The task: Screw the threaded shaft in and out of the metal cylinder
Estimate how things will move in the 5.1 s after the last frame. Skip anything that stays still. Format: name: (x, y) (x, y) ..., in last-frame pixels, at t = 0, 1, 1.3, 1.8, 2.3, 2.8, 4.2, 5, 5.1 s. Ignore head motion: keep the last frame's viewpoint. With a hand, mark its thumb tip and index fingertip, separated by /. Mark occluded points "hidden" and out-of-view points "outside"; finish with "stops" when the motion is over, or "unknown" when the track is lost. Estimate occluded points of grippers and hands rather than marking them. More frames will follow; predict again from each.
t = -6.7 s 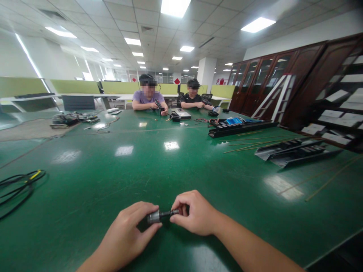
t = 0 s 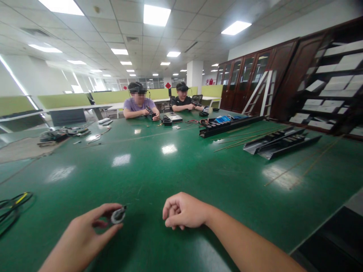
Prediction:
metal cylinder with threaded shaft: (118, 216) (156, 223) (157, 223) (157, 224) (157, 224) (156, 219) stops
left hand: (120, 224)/(121, 209) (156, 228)/(158, 219) (157, 228)/(158, 219) (157, 229)/(158, 220) (157, 228)/(159, 220) (158, 224)/(161, 215) (156, 223)/(160, 211) (154, 224)/(160, 210) (155, 223)/(160, 208)
right hand: (164, 230)/(167, 221) (166, 230)/(163, 223) (168, 228)/(163, 222) (167, 229)/(165, 223) (166, 231)/(165, 223) (168, 230)/(164, 220) (164, 227)/(164, 219) (162, 222)/(164, 219) (162, 221)/(164, 218)

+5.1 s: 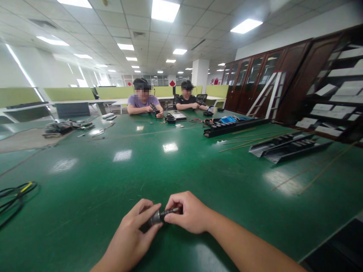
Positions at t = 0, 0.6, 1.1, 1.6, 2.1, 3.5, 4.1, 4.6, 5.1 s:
left hand: (158, 221)/(164, 206) (157, 221)/(161, 206) (156, 219)/(157, 210) (156, 219)/(157, 211) (156, 219)/(156, 211) (156, 219)/(156, 211) (155, 219)/(155, 211) (154, 219)/(154, 210) (153, 218)/(152, 208)

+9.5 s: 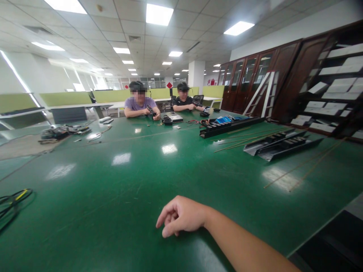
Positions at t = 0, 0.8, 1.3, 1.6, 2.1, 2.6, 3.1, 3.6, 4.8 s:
right hand: (164, 244)/(157, 229) (161, 217)/(169, 228) (163, 234)/(162, 217) (163, 233)/(159, 216) (164, 232)/(159, 218) (164, 225)/(160, 220) stops

